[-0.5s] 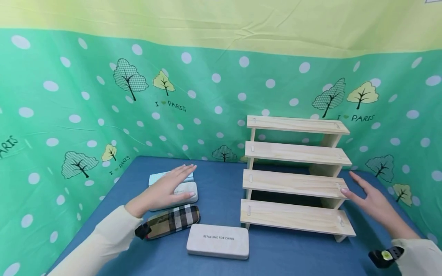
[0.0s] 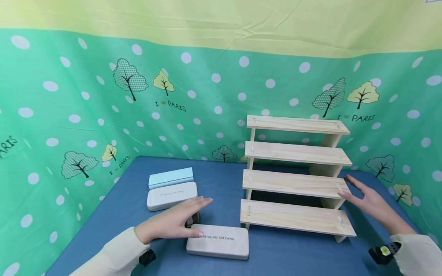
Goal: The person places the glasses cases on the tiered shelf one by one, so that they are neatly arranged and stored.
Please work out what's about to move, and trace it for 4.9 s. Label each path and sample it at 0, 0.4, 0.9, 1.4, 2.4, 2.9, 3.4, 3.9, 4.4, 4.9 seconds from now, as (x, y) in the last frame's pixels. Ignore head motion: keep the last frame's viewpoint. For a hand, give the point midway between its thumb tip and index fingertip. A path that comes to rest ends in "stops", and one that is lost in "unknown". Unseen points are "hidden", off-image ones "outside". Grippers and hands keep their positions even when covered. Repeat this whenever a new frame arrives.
light grey glasses case with printed text: (218, 242) (218, 242) (218, 242) (219, 242) (216, 243) (212, 244) (208, 227) (209, 198) (220, 176) (229, 155)
wooden tiered shelf: (296, 176) (296, 176) (296, 176) (296, 176) (283, 174) (270, 173) (264, 173) (260, 172) (256, 172) (256, 172)
left hand: (205, 217) (209, 230) (212, 235) (212, 241) (209, 243) (204, 241) (198, 225) (198, 197) (208, 175) (217, 153)
right hand: (345, 183) (342, 183) (340, 183) (338, 184) (324, 184) (310, 182) (303, 181) unknown

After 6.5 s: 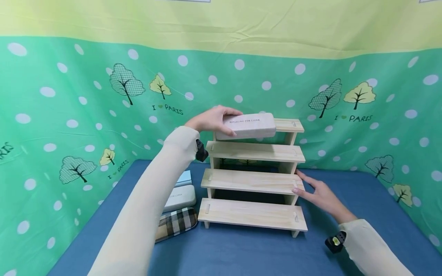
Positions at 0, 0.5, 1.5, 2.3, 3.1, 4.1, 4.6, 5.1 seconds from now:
left hand: (238, 124) (239, 118) (240, 114) (219, 112) (201, 166) (179, 213) (167, 224) (162, 223)

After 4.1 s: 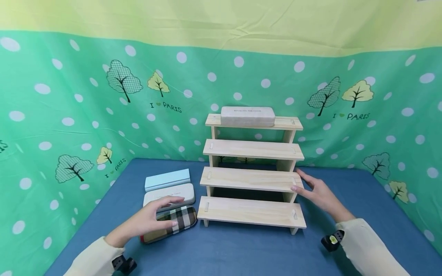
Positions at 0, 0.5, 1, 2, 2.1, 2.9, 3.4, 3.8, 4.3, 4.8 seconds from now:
plaid glasses case: (169, 224) (169, 224) (167, 226) (167, 225) (168, 225) (166, 223) (169, 224) (166, 224) (163, 216) (167, 199)
left hand: (178, 212) (166, 222) (161, 222) (161, 224) (161, 224) (162, 226) (162, 225) (157, 226) (154, 217) (158, 201)

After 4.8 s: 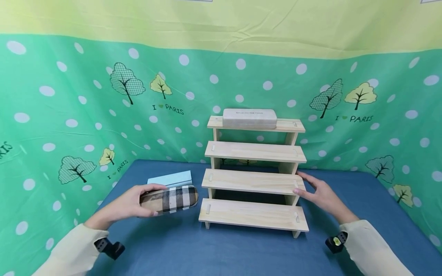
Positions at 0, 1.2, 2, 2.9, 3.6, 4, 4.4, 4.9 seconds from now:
plaid glasses case: (168, 200) (207, 174) (223, 156) (240, 146) (249, 143) stops
left hand: (160, 202) (197, 175) (213, 155) (231, 143) (240, 141) (241, 142) (241, 142) (237, 142)

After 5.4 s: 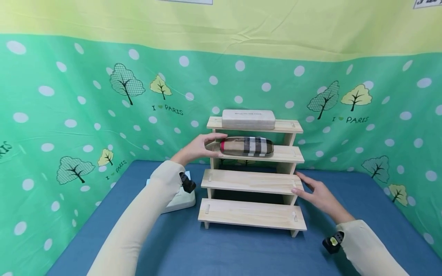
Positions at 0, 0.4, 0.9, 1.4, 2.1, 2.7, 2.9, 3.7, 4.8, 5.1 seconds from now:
left hand: (222, 145) (205, 155) (184, 176) (165, 190) (148, 197) (150, 201) (152, 201) (156, 202) stops

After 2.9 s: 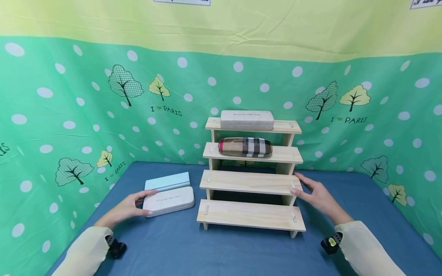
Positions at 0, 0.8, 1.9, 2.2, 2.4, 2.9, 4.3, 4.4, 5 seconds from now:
white rounded glasses case: (168, 201) (168, 200) (168, 201) (169, 199) (170, 199) (169, 197) (173, 188) (176, 187) (193, 183)
left hand: (151, 203) (155, 203) (155, 203) (156, 203) (156, 202) (152, 201) (151, 189) (152, 188) (167, 187)

